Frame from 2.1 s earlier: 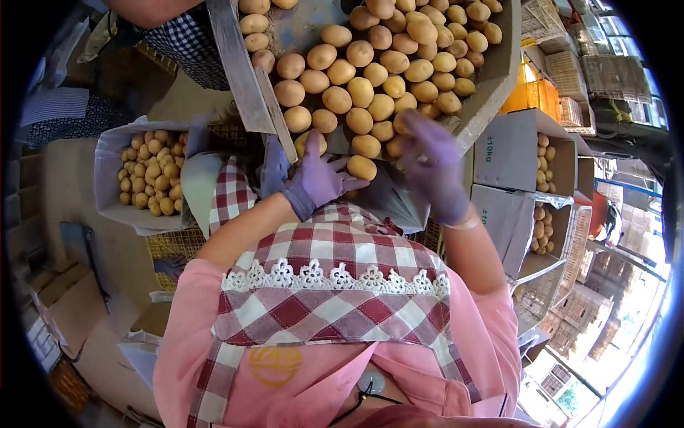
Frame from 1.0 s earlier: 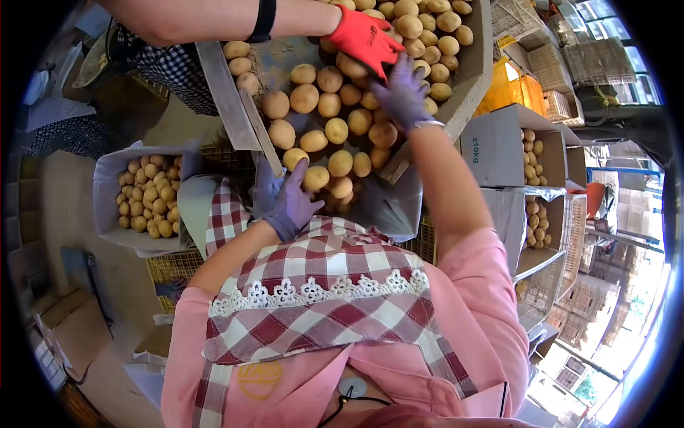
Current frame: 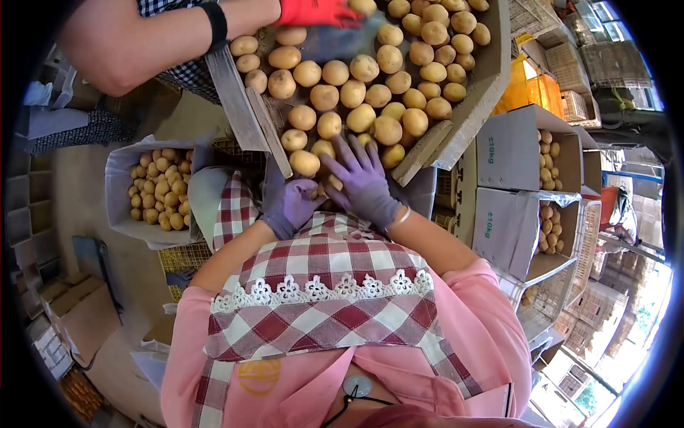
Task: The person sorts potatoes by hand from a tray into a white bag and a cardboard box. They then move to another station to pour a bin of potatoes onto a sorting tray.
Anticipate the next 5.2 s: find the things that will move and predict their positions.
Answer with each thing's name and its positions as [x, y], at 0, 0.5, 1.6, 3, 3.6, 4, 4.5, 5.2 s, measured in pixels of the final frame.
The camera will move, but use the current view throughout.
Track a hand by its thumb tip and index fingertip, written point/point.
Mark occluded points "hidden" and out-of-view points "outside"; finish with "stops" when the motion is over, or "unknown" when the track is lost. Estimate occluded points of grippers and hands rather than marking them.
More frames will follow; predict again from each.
yellow-brown potato: hidden hidden hidden [371, 109] [475, 151] hidden hidden hidden
yellow potato: hidden hidden hidden hidden [312, 141] [312, 141] [332, 182] hidden
left hand: [326, 199]/[316, 196] [303, 169]/[322, 169] [304, 145]/[338, 162] [309, 153]/[329, 161] [302, 143]/[339, 159] [319, 146]/[334, 158] [318, 168]/[325, 162] [301, 154]/[325, 159]
right hand: [328, 183]/[325, 151] [334, 172]/[341, 140] [361, 151]/[359, 113] [361, 116]/[371, 86] [470, 162]/[481, 138] [391, 136]/[394, 119] [366, 96]/[376, 65] [357, 123]/[361, 104]

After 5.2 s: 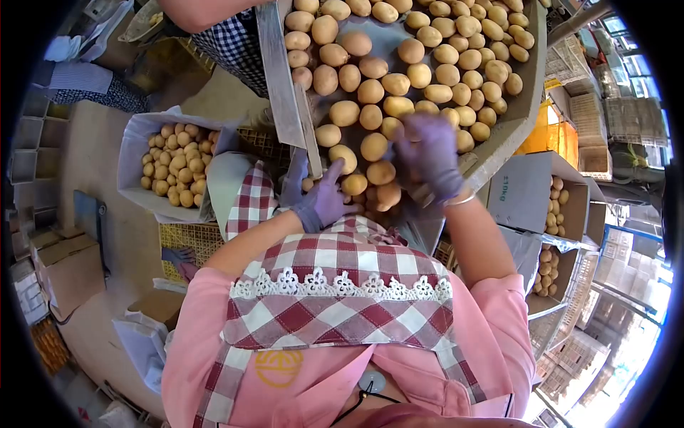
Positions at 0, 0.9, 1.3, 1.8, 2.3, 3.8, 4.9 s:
yellow potato: hidden [331, 162] [347, 181] hidden hidden hidden hidden
large yellow-brown potato: hidden hidden [346, 96] [346, 96] [439, 134] hidden hidden
left hand: [332, 158]/[351, 168] [322, 153]/[355, 170] [341, 169]/[357, 168] [326, 155]/[362, 168] [327, 148]/[366, 172] [322, 151]/[356, 168] [323, 151]/[356, 163]
right hand: [393, 140]/[399, 123] [382, 171]/[385, 140] [382, 157]/[384, 137] [334, 139]/[334, 123] [423, 144]/[427, 112] [348, 147]/[354, 109] [359, 170]/[360, 136]

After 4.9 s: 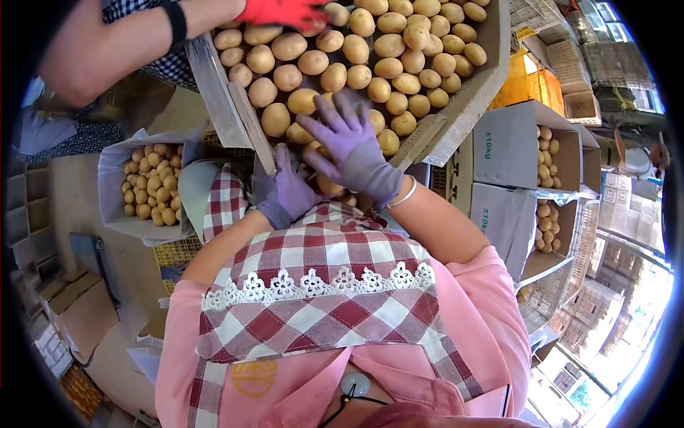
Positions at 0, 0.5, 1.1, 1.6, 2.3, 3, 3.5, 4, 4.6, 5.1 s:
left hand: [277, 144]/[317, 147] [296, 150]/[318, 156] [279, 143]/[319, 155] [292, 147]/[317, 158] [297, 133]/[323, 149] [285, 144]/[313, 151] [275, 145]/[316, 150] [293, 149]/[311, 143] [291, 139]/[327, 154] [291, 132]/[331, 152]
right hand: [315, 155]/[308, 120] [324, 149]/[331, 103] [337, 143]/[331, 111] [335, 127]/[333, 101] [538, 167]/[557, 158] [321, 145]/[322, 119] [293, 138]/[273, 114] [338, 166]/[334, 127] [306, 108]/[306, 80] [555, 190]/[574, 187]

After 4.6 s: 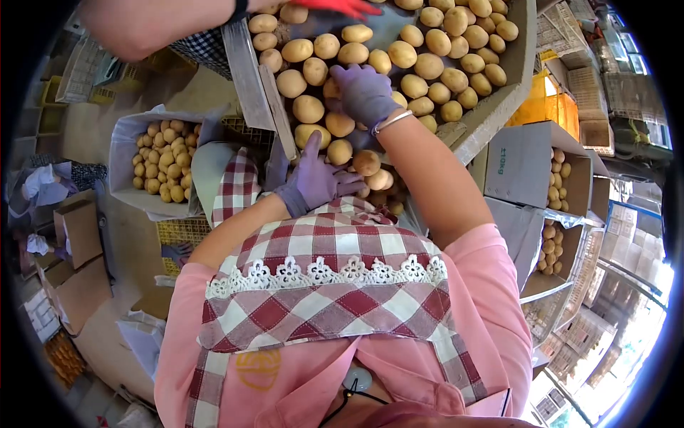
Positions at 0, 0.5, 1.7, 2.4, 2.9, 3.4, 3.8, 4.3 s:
left hand: [316, 129]/[347, 148] [315, 122]/[351, 147] [317, 127]/[352, 150] [348, 126]/[372, 140] [345, 126]/[373, 144] [351, 122]/[376, 145] [335, 131]/[358, 149] [342, 134]/[360, 141]
right hand: [333, 101]/[336, 74] [564, 210]/[582, 209] [354, 90]/[348, 70] [528, 200]/[536, 185] [422, 115]/[431, 108] [472, 189]/[474, 177] [383, 115]/[388, 96] [523, 159]/[536, 145]

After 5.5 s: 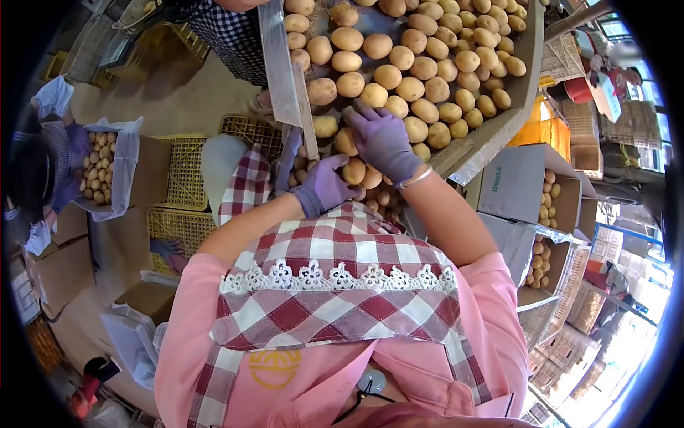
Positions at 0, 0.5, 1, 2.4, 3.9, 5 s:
left hand: [358, 182]/[359, 163] [330, 137]/[361, 152] [333, 141]/[362, 148] [326, 132]/[352, 146] [336, 138]/[357, 156] [325, 129]/[348, 149]
right hand: [356, 131]/[351, 114] [320, 102]/[317, 82] [352, 172]/[339, 148] [367, 183]/[361, 141] [558, 242]/[564, 238] [553, 226]/[563, 218]

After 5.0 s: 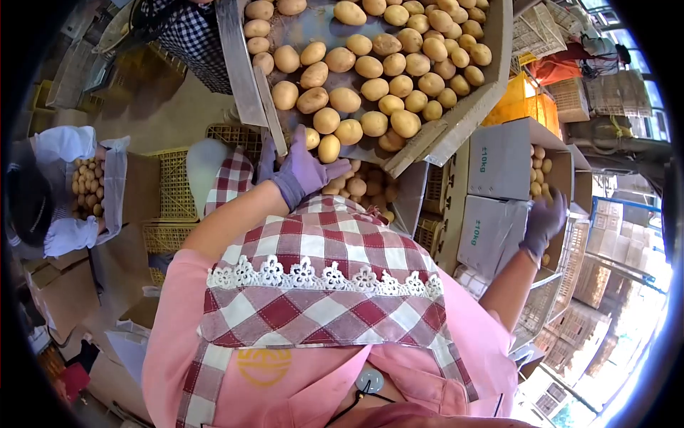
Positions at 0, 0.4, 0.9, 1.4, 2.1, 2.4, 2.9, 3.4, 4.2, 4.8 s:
left hand: [301, 123]/[326, 141] [302, 143]/[308, 145] [290, 133]/[310, 145] [297, 134]/[319, 153] [300, 125]/[324, 137] [310, 136]/[325, 144] [308, 120]/[344, 143] [315, 116]/[340, 136] [300, 141]/[322, 149] [297, 132]/[315, 146]
right hand: [542, 196]/[550, 186] [389, 133]/[384, 115] [319, 145]/[307, 115] [371, 80]/[369, 65] [549, 201]/[561, 197] [371, 113]/[365, 93] [352, 118]/[348, 91] [548, 229]/[556, 220] [535, 285]/[550, 274] [377, 112]/[384, 105]

